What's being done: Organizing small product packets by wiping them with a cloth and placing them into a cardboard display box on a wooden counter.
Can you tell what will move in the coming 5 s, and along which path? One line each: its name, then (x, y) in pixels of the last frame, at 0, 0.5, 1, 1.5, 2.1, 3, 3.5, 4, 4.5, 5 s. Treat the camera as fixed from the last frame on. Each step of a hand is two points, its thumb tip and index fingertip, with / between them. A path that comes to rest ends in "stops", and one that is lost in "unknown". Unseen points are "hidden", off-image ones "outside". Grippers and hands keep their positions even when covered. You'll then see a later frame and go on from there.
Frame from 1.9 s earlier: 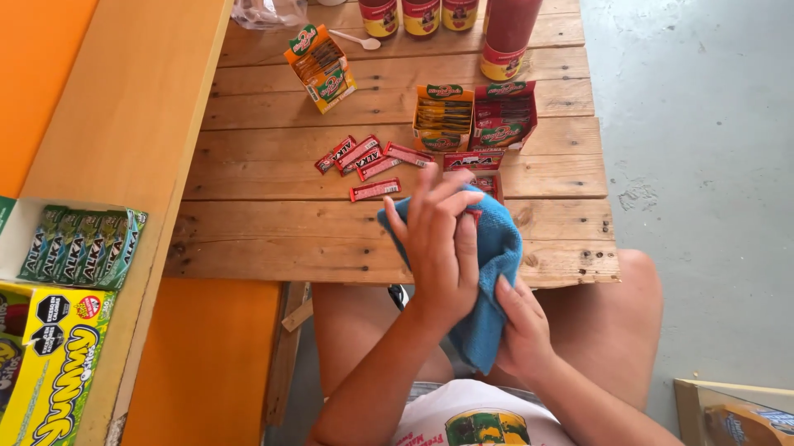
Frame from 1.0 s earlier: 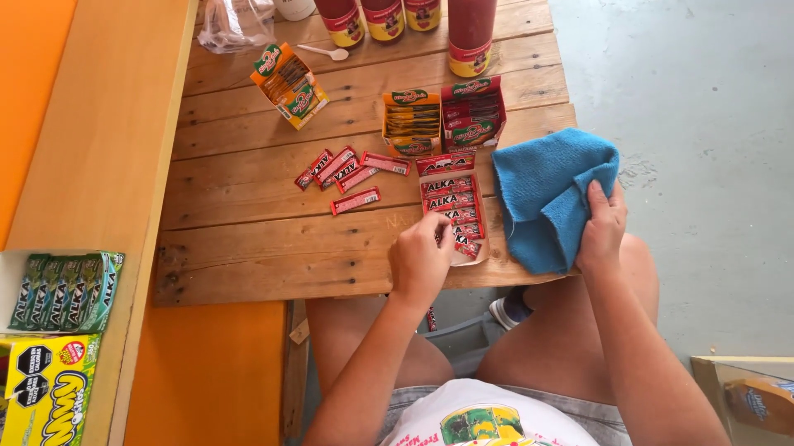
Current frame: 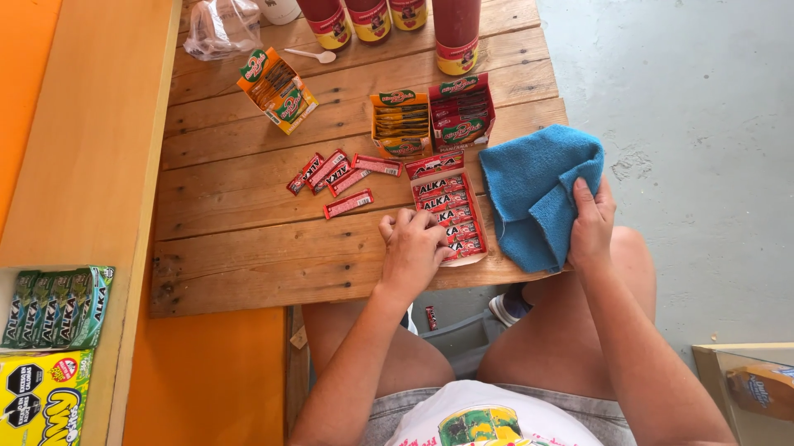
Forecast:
blue cloth: (540, 195) (541, 194) (538, 194) (538, 196) (548, 197) (360, 244) (501, 246) (549, 183) stops
red ALKA candy pack: (347, 203) (347, 203) (347, 203) (352, 202) (362, 204) (391, 259) (309, 257) (437, 206) (442, 189) (447, 185)
left hand: (450, 254)/(443, 248) (453, 247)/(465, 218) (451, 249)/(463, 225) (358, 209)/(361, 185) (359, 211)/(352, 181) (402, 293)/(417, 246) (312, 254)/(291, 219) (433, 190)/(422, 191) (441, 212)/(446, 201) (438, 191)/(446, 188)
right hand: (581, 171)/(578, 177) (582, 170)/(579, 176) (580, 171)/(579, 177) (577, 177)/(577, 174) (584, 214)/(585, 213) (434, 268)/(404, 250) (539, 286)/(522, 281) (597, 169)/(587, 167) (589, 164)/(577, 179) (590, 166)/(576, 178)

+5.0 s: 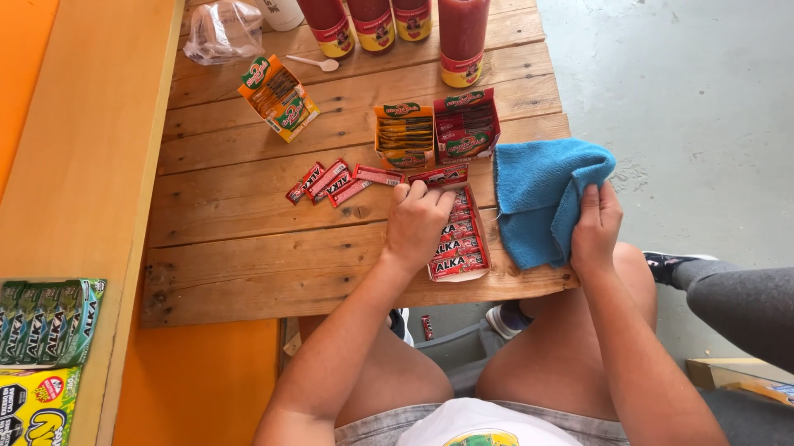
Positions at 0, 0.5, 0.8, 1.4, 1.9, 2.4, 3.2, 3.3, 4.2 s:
blue cloth: (547, 198) (547, 196) (548, 197) (564, 202) (462, 205) (454, 289) (594, 193) (580, 193) (557, 192)
red ALKA candy pack: (378, 176) (378, 176) (372, 176) (355, 176) (410, 230) (466, 249) (437, 215) (435, 212) (451, 215)
left hand: (442, 204)/(450, 201) (445, 204)/(447, 206) (396, 180)/(405, 173) (361, 182)/(352, 164) (443, 258)/(426, 207) (451, 265)/(470, 228) (406, 210)/(404, 178) (423, 226)/(425, 194) (450, 231)/(454, 221)
right hand: (595, 183)/(580, 194) (593, 182)/(580, 195) (594, 182)/(581, 196) (614, 193)/(603, 202) (458, 261)/(440, 248) (499, 291)/(470, 247) (660, 168)/(649, 162) (630, 173)/(619, 174) (592, 183)/(583, 180)

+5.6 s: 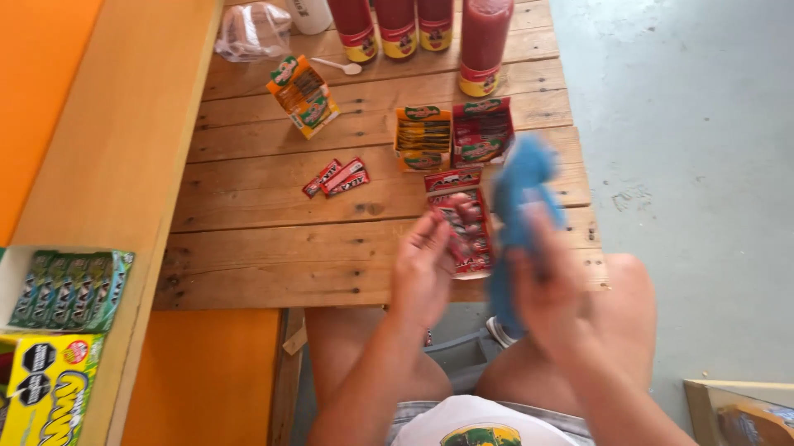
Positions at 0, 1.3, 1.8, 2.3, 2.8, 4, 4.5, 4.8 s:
blue cloth: (524, 217) (565, 210) (553, 209) (555, 209) (553, 209) (561, 314) (562, 212) (560, 213)
red ALKA candy pack: (452, 235) (450, 207) (465, 223) hidden hidden hidden hidden hidden
red ALKA candy pack: (342, 175) (342, 175) (342, 175) (342, 175) (335, 164) (562, 198) (460, 226) (469, 226)
left hand: (450, 225)/(458, 203) (461, 203)/(465, 188) (473, 232)/(473, 223) (395, 187)/(403, 178) (334, 174)/(336, 157) (561, 245)/(584, 205) (475, 245)/(461, 206) (482, 273)/(452, 223)
right hand: (521, 250)/(533, 215) (605, 192)/(609, 177) (588, 195)/(589, 181) (588, 199)/(591, 183) (588, 199)/(592, 182) (562, 284)/(557, 256) (602, 197)/(605, 195) (599, 199)/(603, 197)

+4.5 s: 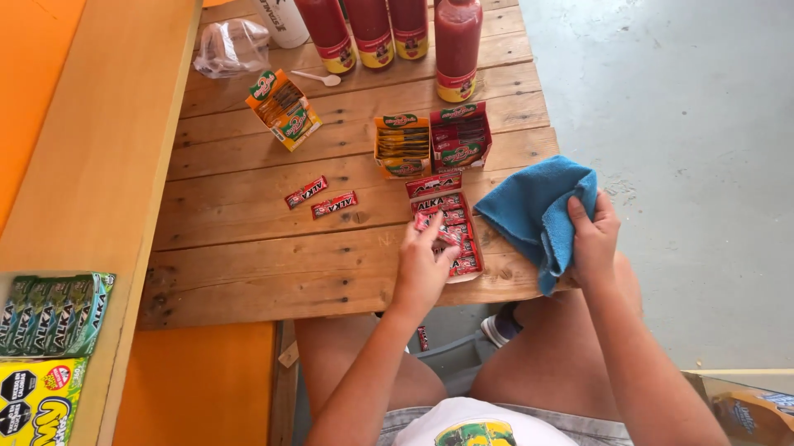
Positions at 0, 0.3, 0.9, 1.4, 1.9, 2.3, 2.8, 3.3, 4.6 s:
blue cloth: (540, 213) (538, 214) (539, 214) (536, 215) (556, 221) (512, 237) (541, 301) (561, 207) (546, 214)
red ALKA candy pack: (440, 233) (448, 232) (451, 248) hidden hidden hidden hidden hidden hidden
red ALKA candy pack: (334, 204) (334, 204) (334, 204) (343, 207) (476, 237) (476, 253) (530, 223) (444, 234) (454, 247)
left hand: (456, 250)/(440, 213) (463, 278)/(432, 230) (451, 261)/(453, 250) (335, 215)/(341, 198) (475, 232)/(483, 217) (490, 264)/(480, 230) (551, 272)/(555, 203) (458, 235)/(443, 206) (463, 273)/(468, 260)
right hand: (577, 196)/(580, 195) (574, 198)/(578, 197) (575, 200)/(578, 200) (563, 201)/(567, 200) (583, 233)/(600, 217) (530, 295)/(516, 266) (564, 297)/(556, 261) (608, 185)/(607, 186) (586, 195)/(582, 204)

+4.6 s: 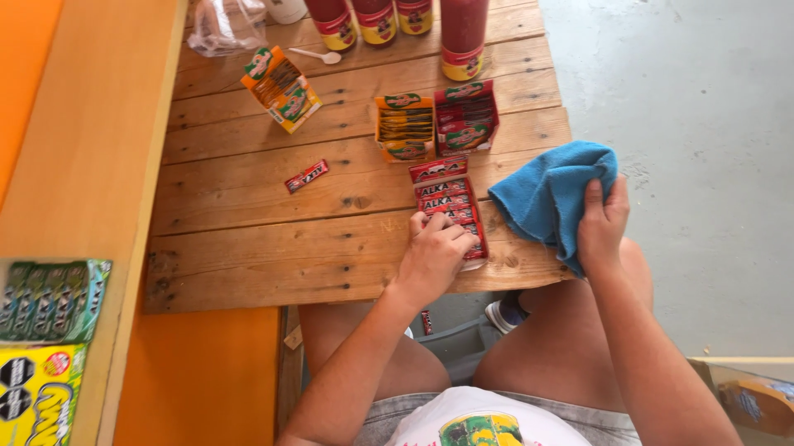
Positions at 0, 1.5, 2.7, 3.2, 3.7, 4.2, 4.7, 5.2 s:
blue cloth: (555, 198) (490, 265) (527, 197) (524, 200) (524, 199) (523, 198) (527, 199) (525, 165)
red ALKA display box: (449, 211) (449, 211) (449, 211) (449, 211) (449, 211) (449, 211) (449, 211) (417, 227)
red ALKA candy pack: (306, 176) (430, 215) (446, 191) (445, 191) (448, 191) (438, 190) stops
left hand: (466, 259)/(472, 246) (423, 216)/(392, 175) (464, 183)/(448, 186) (445, 211)/(445, 193) (454, 205)/(449, 190) (438, 199)/(440, 189) (422, 218)/(400, 198) (400, 251)/(399, 218)
right hand: (597, 179)/(593, 188) (531, 262)/(533, 232) (562, 181)/(578, 153) (563, 179)/(577, 153) (563, 180)/(578, 156) (564, 179)/(579, 157) (566, 182)/(579, 155) (493, 210)/(490, 196)

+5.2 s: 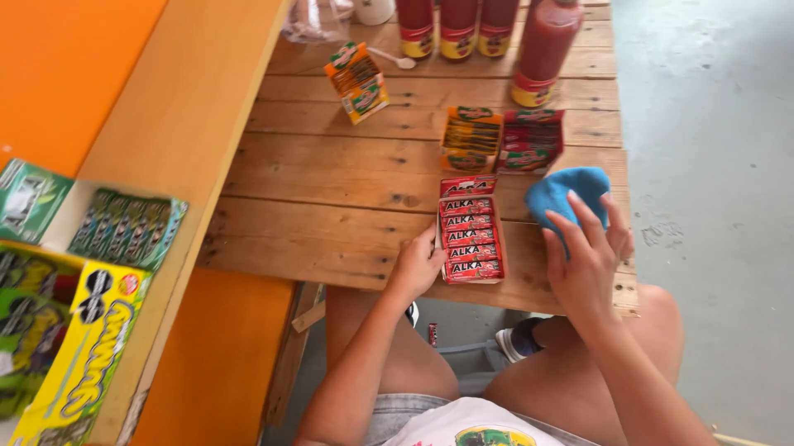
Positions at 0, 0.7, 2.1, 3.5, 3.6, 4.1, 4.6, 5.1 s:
blue cloth: (564, 201) (602, 204) stops
red ALKA display box: (469, 232) (340, 187) (141, 153) stops
orange sachet box: (356, 82) (356, 82) (356, 82) (374, 128) (409, 166) (523, 237) stops
yellow seasoning sachet: hidden hidden hidden hidden hidden hidden (492, 225) (427, 195)
left hand: (445, 252)/(449, 221) (307, 227)/(314, 202) (341, 237)/(330, 215) (389, 153)/(357, 127) (421, 191)/(387, 160) (490, 223)/(488, 223) (489, 215)/(487, 218) (473, 205)/(452, 197)
right hand: (550, 229)/(549, 215) (409, 210)/(404, 171) (194, 123)/(173, 97) (531, 222)/(538, 202) (498, 234)/(504, 198) (556, 245)/(562, 211) (559, 242)/(563, 211) (562, 239)/(565, 209)

